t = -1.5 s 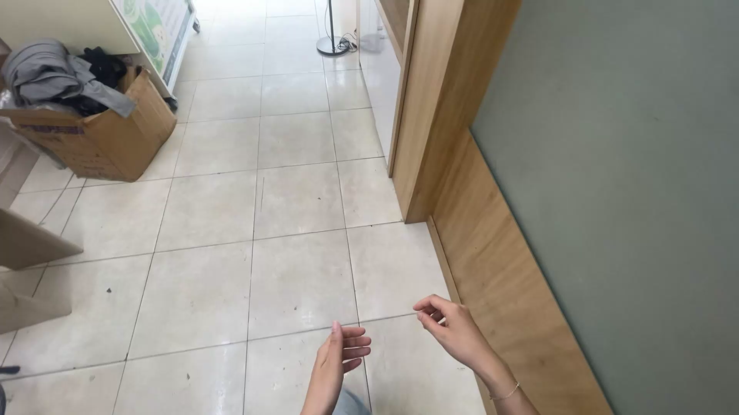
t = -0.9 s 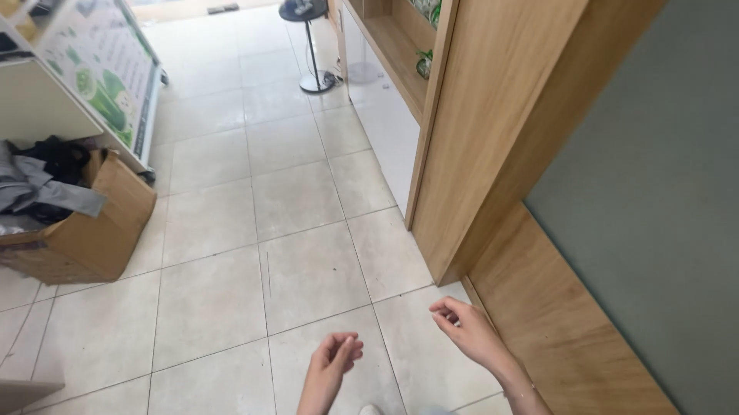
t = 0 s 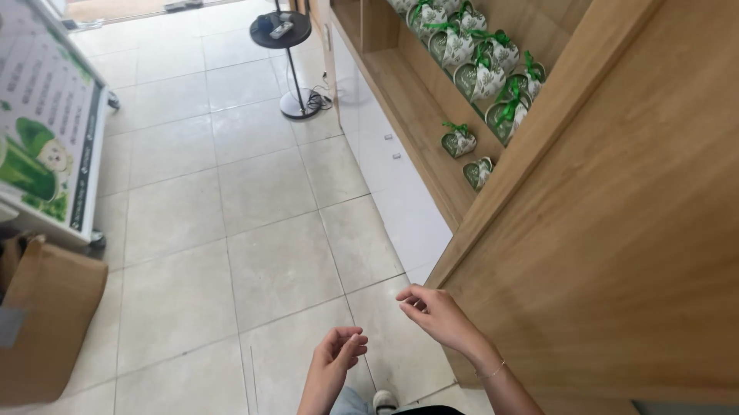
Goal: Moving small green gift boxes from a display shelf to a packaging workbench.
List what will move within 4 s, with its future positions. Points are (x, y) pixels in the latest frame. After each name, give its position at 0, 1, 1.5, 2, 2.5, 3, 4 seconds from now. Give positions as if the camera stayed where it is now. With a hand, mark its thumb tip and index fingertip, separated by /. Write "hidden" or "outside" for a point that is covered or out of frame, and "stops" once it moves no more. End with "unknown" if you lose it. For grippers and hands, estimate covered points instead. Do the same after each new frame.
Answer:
small green gift box with ribbon: (458, 141) (458, 141) (461, 140) (440, 127) (418, 141) (416, 198) outside
left hand: (355, 336)/(360, 333) (384, 154)/(390, 157) (363, 159)/(367, 164) (376, 139)/(380, 143) (405, 125)/(424, 133) (409, 185)/(429, 199) outside
right hand: (401, 304)/(400, 300) (463, 150)/(465, 149) (472, 140)/(473, 138) (456, 123)/(455, 128) (448, 135)/(443, 140) (399, 184)/(438, 206) outside

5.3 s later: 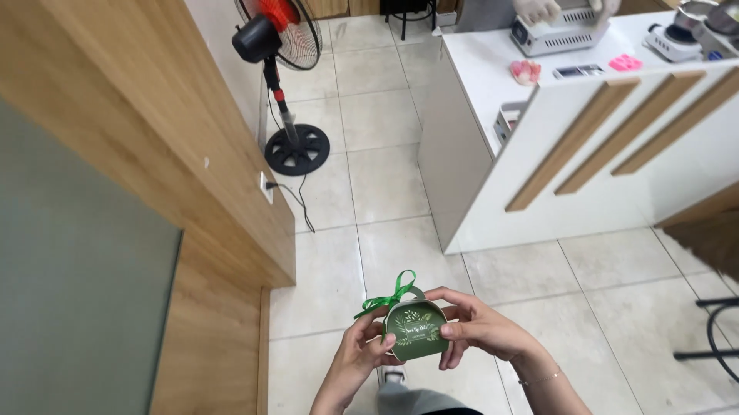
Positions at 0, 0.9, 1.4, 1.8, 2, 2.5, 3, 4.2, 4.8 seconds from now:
small green gift box with ribbon: (415, 326) (364, 51) outside outside outside outside outside outside outside
left hand: (392, 332)/(392, 307) (349, 51)/(356, 65) outside/(380, 0) outside outside outside outside outside outside
right hand: (441, 327)/(420, 302) (376, 42)/(372, 52) outside outside outside outside outside outside outside

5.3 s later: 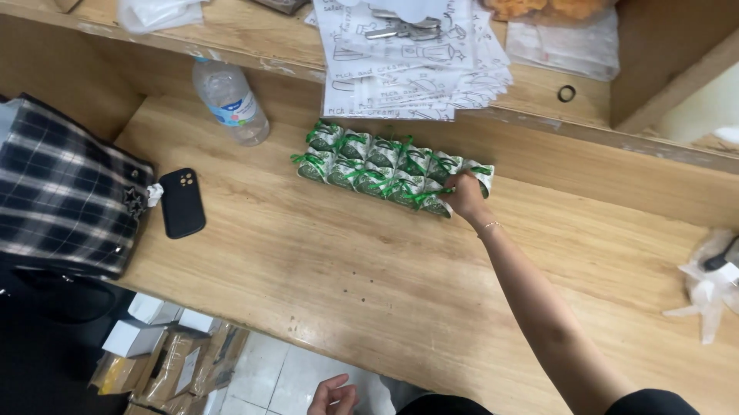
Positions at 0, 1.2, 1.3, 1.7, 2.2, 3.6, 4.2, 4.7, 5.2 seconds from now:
left hand: (352, 389)/(345, 379) (349, 373)/(342, 363) (343, 380)/(338, 370) outside outside outside unknown
right hand: (439, 198)/(447, 188) (381, 268)/(378, 252) (365, 289)/(361, 281) (289, 401)/(280, 398) outside unknown

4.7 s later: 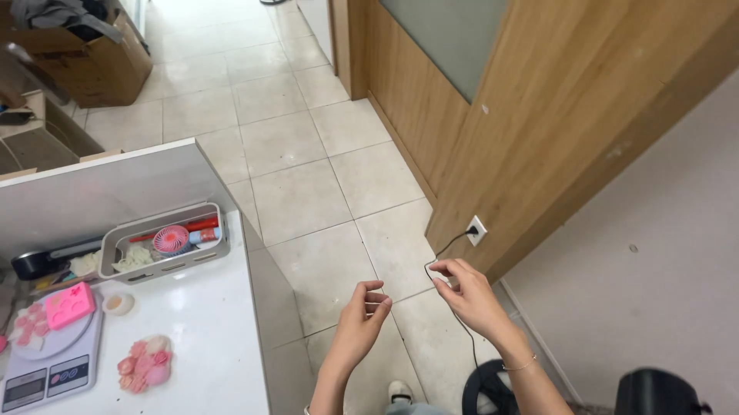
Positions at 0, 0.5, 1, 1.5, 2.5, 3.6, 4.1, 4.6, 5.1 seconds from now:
left hand: (388, 300)/(382, 287) (340, 182)/(335, 180) (296, 81)/(294, 82) (279, 21)/(279, 26) outside outside outside outside outside
right hand: (433, 280)/(430, 268) (377, 154)/(376, 153) (327, 69)/(327, 71) (305, 2)/(305, 5) outside outside outside outside outside

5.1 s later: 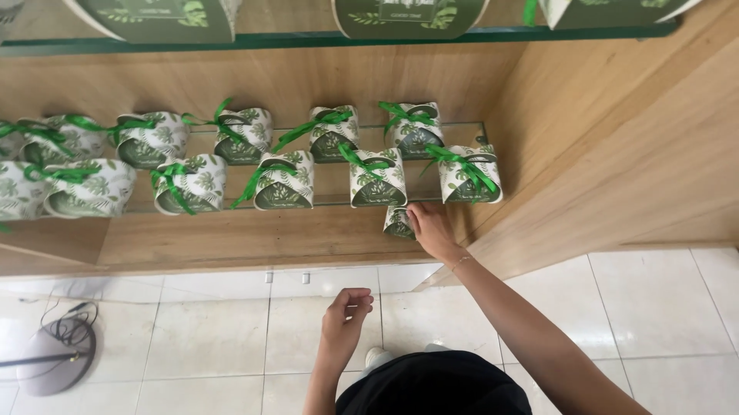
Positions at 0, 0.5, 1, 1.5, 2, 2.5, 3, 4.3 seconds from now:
small green gift box with ribbon: (401, 221) (461, 285) (595, 345) outside outside outside outside outside
left hand: (367, 300)/(368, 295) (451, 303)/(433, 253) (573, 323)/(590, 323) outside outside outside outside outside
right hand: (408, 214)/(408, 211) (476, 267)/(472, 260) (719, 357)/(684, 334) outside outside outside outside outside

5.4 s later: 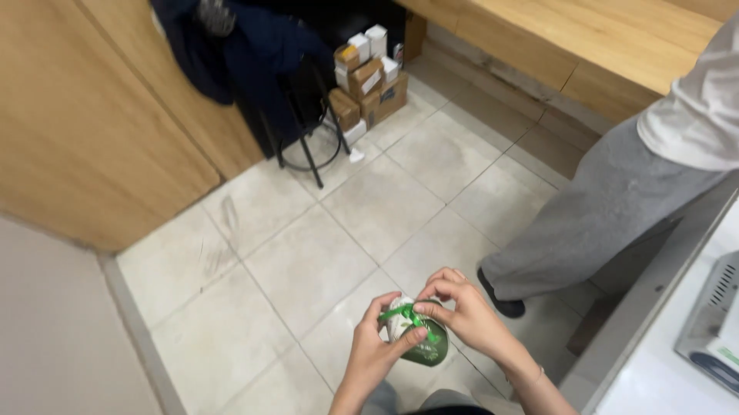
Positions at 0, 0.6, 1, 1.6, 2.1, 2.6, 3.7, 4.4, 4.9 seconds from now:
small green gift box with ribbon: (417, 332) (413, 123) (448, 21) outside outside outside outside outside hidden
left hand: (424, 331)/(400, 296) (421, 164)/(411, 152) (447, 87)/(425, 75) (466, 30)/(469, 32) (491, 5)/(494, 9) outside (547, 0)/(544, 6) outside (440, 2)/(436, 5)
right hand: (416, 310)/(420, 307) (426, 158)/(430, 163) (453, 66)/(454, 69) outside/(513, 2) outside outside outside outside outside

